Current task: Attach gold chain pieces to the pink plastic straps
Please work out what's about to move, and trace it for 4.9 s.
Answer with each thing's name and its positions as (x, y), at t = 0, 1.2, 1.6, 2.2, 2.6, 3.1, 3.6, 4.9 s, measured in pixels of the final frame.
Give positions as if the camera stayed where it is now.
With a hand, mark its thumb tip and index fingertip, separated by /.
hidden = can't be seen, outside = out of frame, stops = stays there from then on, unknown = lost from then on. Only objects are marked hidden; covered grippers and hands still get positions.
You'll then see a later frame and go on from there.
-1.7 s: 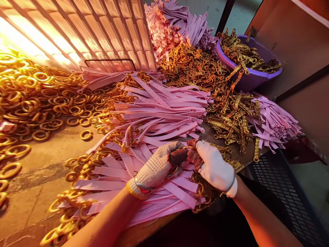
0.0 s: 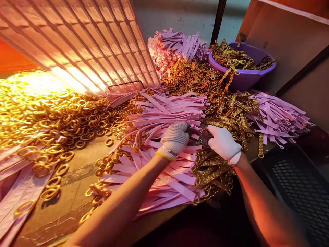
gold chain piece: (204, 135) (188, 144) (192, 144) (209, 155) hidden hidden hidden hidden
gold chain piece: hidden hidden hidden hidden (225, 120) (183, 136) (188, 137) (181, 136)
pink plastic strap: (162, 141) (152, 144) (151, 149) (153, 153) hidden hidden hidden hidden
left hand: (190, 131)/(189, 131) (189, 155)/(189, 157) (190, 157)/(185, 161) (189, 152)/(193, 156) (188, 145)/(195, 146) (193, 150)/(192, 155) (189, 145)/(190, 151) unknown
right hand: (209, 138)/(206, 138) (197, 150)/(192, 149) (194, 157)/(191, 154) (216, 129)/(218, 128) (227, 121)/(222, 118) (185, 145)/(182, 141) (195, 147)/(185, 136) (183, 136)/(184, 140)

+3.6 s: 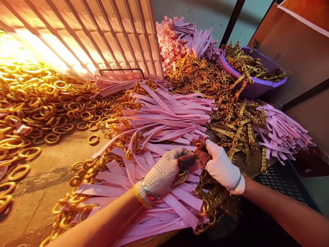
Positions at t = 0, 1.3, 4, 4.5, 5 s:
handful of small gold rings: (180, 177) hidden (177, 161) (177, 168) (174, 174)
gold chain piece: (200, 150) (194, 148) (211, 157) (211, 157) hidden
gold chain piece: hidden hidden hidden (232, 124) (195, 151)
right hand: (201, 157)/(191, 144) (189, 144)/(188, 147) (239, 151)/(231, 147) (232, 131)/(223, 124) (203, 158)/(187, 149)

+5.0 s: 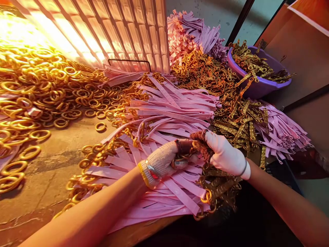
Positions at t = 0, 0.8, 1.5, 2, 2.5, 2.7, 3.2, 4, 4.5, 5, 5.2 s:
handful of small gold rings: (179, 163) (179, 163) hidden hidden hidden hidden hidden hidden hidden (167, 163) (166, 152)
gold chain piece: (199, 143) (199, 149) (214, 138) (198, 152) (198, 156) (204, 147) (201, 148) (194, 150) (191, 148) (201, 145) (201, 146)
pink plastic strap: hidden hidden (176, 139) (164, 139) (164, 139) (158, 138) (157, 141) (147, 153) (150, 143) (152, 139) hidden
left hand: (197, 149)/(201, 152) (199, 148)/(192, 155) (179, 139)/(182, 137) (156, 142)/(160, 142) (159, 142)/(162, 141) (183, 143)/(187, 139) (184, 142)/(175, 151) (182, 162)/(187, 160) (185, 154)/(184, 161) (185, 146)/(185, 155) (177, 130)/(189, 143)
right hand: (207, 150)/(192, 140) (195, 155)/(199, 154) (206, 135)/(205, 137) (201, 154)/(198, 150) (196, 156)/(194, 156) (200, 146)/(196, 148) (201, 155)/(193, 151) (200, 162)/(194, 158) (199, 159)/(194, 154) (205, 148)/(206, 149) (218, 143)/(215, 142)

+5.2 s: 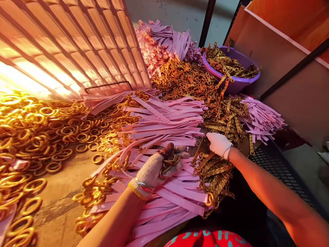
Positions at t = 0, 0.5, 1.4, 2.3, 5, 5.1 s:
handful of small gold rings: (170, 165) (172, 172) (173, 172) hidden hidden hidden
gold chain piece: hidden (190, 147) (190, 149) (187, 148) (199, 149) (199, 149)
left hand: (174, 144)/(187, 151) (186, 158)/(192, 149) (189, 153)/(189, 160) (187, 153)/(182, 159) (189, 164)/(191, 165) (187, 166)/(193, 162)
right hand: (212, 142)/(209, 141) (185, 152)/(181, 146) (182, 153)/(183, 147) (187, 154)/(183, 146) (213, 126)/(210, 125) (213, 126)/(211, 125)

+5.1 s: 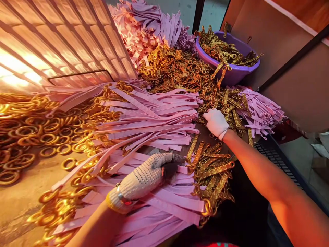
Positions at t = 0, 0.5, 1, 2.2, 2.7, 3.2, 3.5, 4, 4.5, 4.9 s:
handful of small gold rings: hidden (161, 176) (158, 173) (154, 170) hidden hidden hidden hidden hidden hidden
gold chain piece: hidden (178, 150) (181, 146) (181, 147) (174, 150) (194, 142) (196, 142) (191, 153) (190, 153) (188, 156)
pink plastic strap: hidden hidden hidden hidden hidden hidden (143, 146) (145, 157) (141, 167) (139, 171)
left hand: (178, 169)/(187, 163) (175, 160)/(179, 138) (172, 152)/(181, 147) (164, 149)/(168, 146) (176, 153)/(172, 159) unknown
right hand: (210, 121)/(206, 120) (175, 155)/(170, 150) (173, 152)/(177, 143) (176, 152)/(178, 140) (183, 158)/(176, 150) (195, 132)/(192, 136) (195, 134)/(193, 139) (199, 155)/(195, 160) (190, 157)/(186, 157) (193, 158)/(190, 152)

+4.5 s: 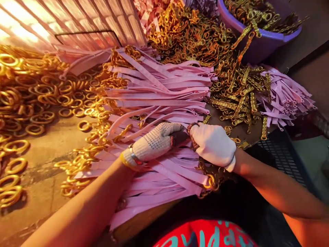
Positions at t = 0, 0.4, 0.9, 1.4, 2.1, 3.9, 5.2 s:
gold chain piece: hidden hidden hidden hidden (191, 129) (200, 130) (201, 133)
pink plastic strap: hidden hidden hidden hidden hidden (154, 126) (158, 133)
left hand: (188, 138)/(187, 142) (187, 135)/(187, 142) (183, 137)/(187, 140) (178, 118)/(184, 128) (180, 134)/(180, 109) (187, 123)/(189, 125) (196, 131)/(195, 136)
right hand: (196, 135)/(193, 135) (200, 137)/(197, 131) (204, 143)/(201, 142) (215, 102)/(212, 103) (191, 134)/(184, 129) (204, 134)/(199, 132) (210, 132)/(201, 127)

